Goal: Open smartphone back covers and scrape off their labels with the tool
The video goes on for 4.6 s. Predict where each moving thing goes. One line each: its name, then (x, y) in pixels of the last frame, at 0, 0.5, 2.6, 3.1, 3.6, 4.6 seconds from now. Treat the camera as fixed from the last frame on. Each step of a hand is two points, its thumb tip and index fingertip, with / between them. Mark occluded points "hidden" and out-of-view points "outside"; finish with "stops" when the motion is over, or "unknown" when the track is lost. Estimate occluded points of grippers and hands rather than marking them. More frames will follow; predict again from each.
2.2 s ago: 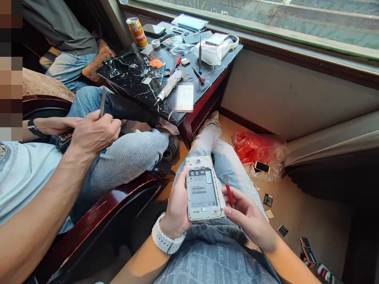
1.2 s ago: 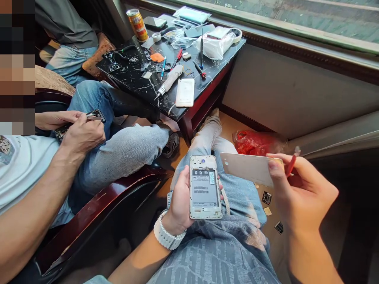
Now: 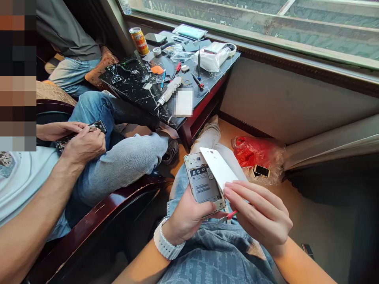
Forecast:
white smartphone body with exposed battery: (204, 182) (199, 190) hidden hidden (203, 185) (205, 191)
white phone back cover: (220, 170) (204, 185) (236, 171) (236, 172) (239, 163) (207, 188)
red-handled metal scraper tool: (230, 215) (206, 232) (286, 180) (287, 179) (289, 213) (219, 250)
left hand: (223, 205)/(216, 180) (198, 178)/(217, 178) unknown
right hand: (235, 197)/(225, 193) (213, 216)/(202, 213) (264, 167)/(260, 167) (265, 168)/(259, 166) (262, 185)/(262, 178) (218, 224)/(205, 216)

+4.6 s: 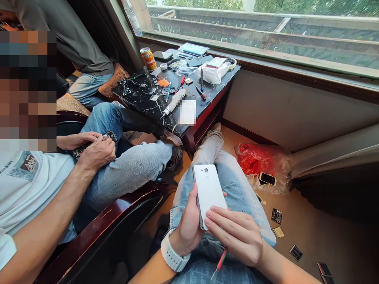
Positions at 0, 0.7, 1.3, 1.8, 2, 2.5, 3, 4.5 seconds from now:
white smartphone body with exposed battery: (208, 198) (203, 192) (199, 189) (200, 188) (208, 182) (215, 181) (232, 202) (218, 196)
white phone back cover: (210, 195) (203, 190) (199, 188) (200, 187) (208, 181) (215, 181) (232, 202) (218, 196)
red-handled metal scraper tool: (222, 259) (214, 243) (224, 194) (226, 192) (232, 190) (236, 185) (253, 172) (233, 178)
left hand: (196, 183)/(218, 187) (205, 187)/(214, 185) (198, 183)/(204, 178) (200, 183)/(208, 180) (212, 187)/(210, 204) (218, 203)/(204, 220) (233, 234)/(213, 242) (214, 187)/(208, 203)
right hand: (221, 232)/(208, 224) (211, 229)/(201, 219) (216, 191)/(212, 207) (215, 193)/(214, 206) (221, 189)/(219, 201) (228, 184)/(226, 192) (242, 171)/(239, 181) (225, 178)/(219, 189)

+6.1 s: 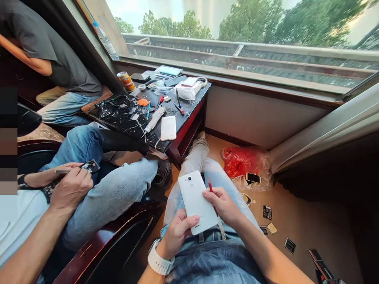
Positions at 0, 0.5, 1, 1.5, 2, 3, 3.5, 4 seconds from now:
white smartphone body with exposed battery: (197, 202) (196, 204) (199, 211) (202, 210) (207, 215) (252, 175) stops
white phone back cover: (197, 202) (196, 204) (199, 211) (202, 210) (207, 215) (252, 175) stops
red-handled metal scraper tool: (211, 189) (209, 190) (211, 195) (216, 189) (223, 181) (261, 178) hidden hidden
left hand: (200, 216)/(201, 226) (192, 201)/(200, 202) (192, 203)/(201, 203) (197, 204)/(204, 205) (202, 212)/(209, 221) (203, 179)/(204, 188) (180, 162)/(181, 169) (174, 131)/(165, 123)
right hand: (202, 189)/(204, 201) (197, 192)/(204, 202) (200, 193)/(211, 209) (206, 189)/(217, 202) (210, 181)/(217, 195) (251, 168)/(256, 183) unknown

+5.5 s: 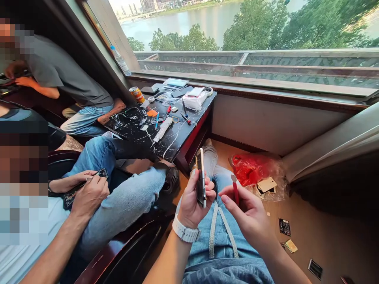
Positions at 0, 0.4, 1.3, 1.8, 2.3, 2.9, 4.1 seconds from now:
red-handled metal scraper tool: (236, 193) (232, 200) (238, 204) (234, 201) (236, 209) (242, 226) (240, 228)
white smartphone with black screen: (201, 177) (202, 180) (200, 184) (193, 187) (183, 192) (179, 199) (183, 194)
left hand: (197, 172)/(203, 174) (199, 173)/(204, 177) (196, 177)/(201, 181) (188, 179)/(194, 185) (180, 179)/(186, 191) (177, 185)/(183, 199) (177, 185)/(186, 189)
right hand: (221, 195)/(219, 197) (215, 204)/(212, 205) (217, 209)/(216, 209) (224, 199)/(218, 205) unknown

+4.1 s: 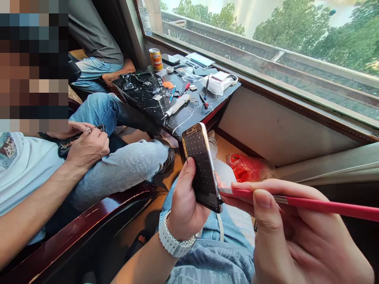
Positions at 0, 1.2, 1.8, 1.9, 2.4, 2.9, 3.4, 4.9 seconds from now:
red-handled metal scraper tool: (302, 203) (293, 186) (302, 210) (302, 211) (248, 138) (191, 104) (187, 113) (180, 113)
white smartphone with black screen: (202, 167) (200, 170) (200, 171) (200, 172) (185, 170) (158, 161) (146, 159) (131, 166)
left hand: (192, 158)/(206, 163) (194, 156)/(207, 167) (196, 156)/(204, 169) (195, 156)/(205, 170) (179, 157)/(185, 168) (149, 154)/(163, 164) (141, 155)/(152, 160) (125, 162)/(142, 173)
right hand: (256, 187)/(252, 188) (261, 183)/(253, 180) (252, 195)/(251, 193) (249, 194)/(248, 192) (226, 138)/(220, 146) (184, 115)/(188, 116) (184, 116)/(189, 117) (143, 129)/(143, 129)

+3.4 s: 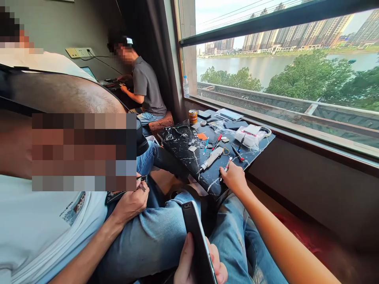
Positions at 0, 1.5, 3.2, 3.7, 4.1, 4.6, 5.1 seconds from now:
red-handled metal scraper tool: (226, 168) (222, 171) (280, 220) hidden hidden hidden hidden
white smartphone with black screen: (199, 245) (185, 255) (225, 264) (261, 281) outside outside outside
left hand: (193, 235)/(206, 248) (179, 247)/(197, 270) (220, 252)/(225, 258) (267, 283)/outside outside outside outside
right hand: (221, 168)/(226, 168) (185, 184)/(184, 183) (271, 211)/(267, 214) outside outside unknown

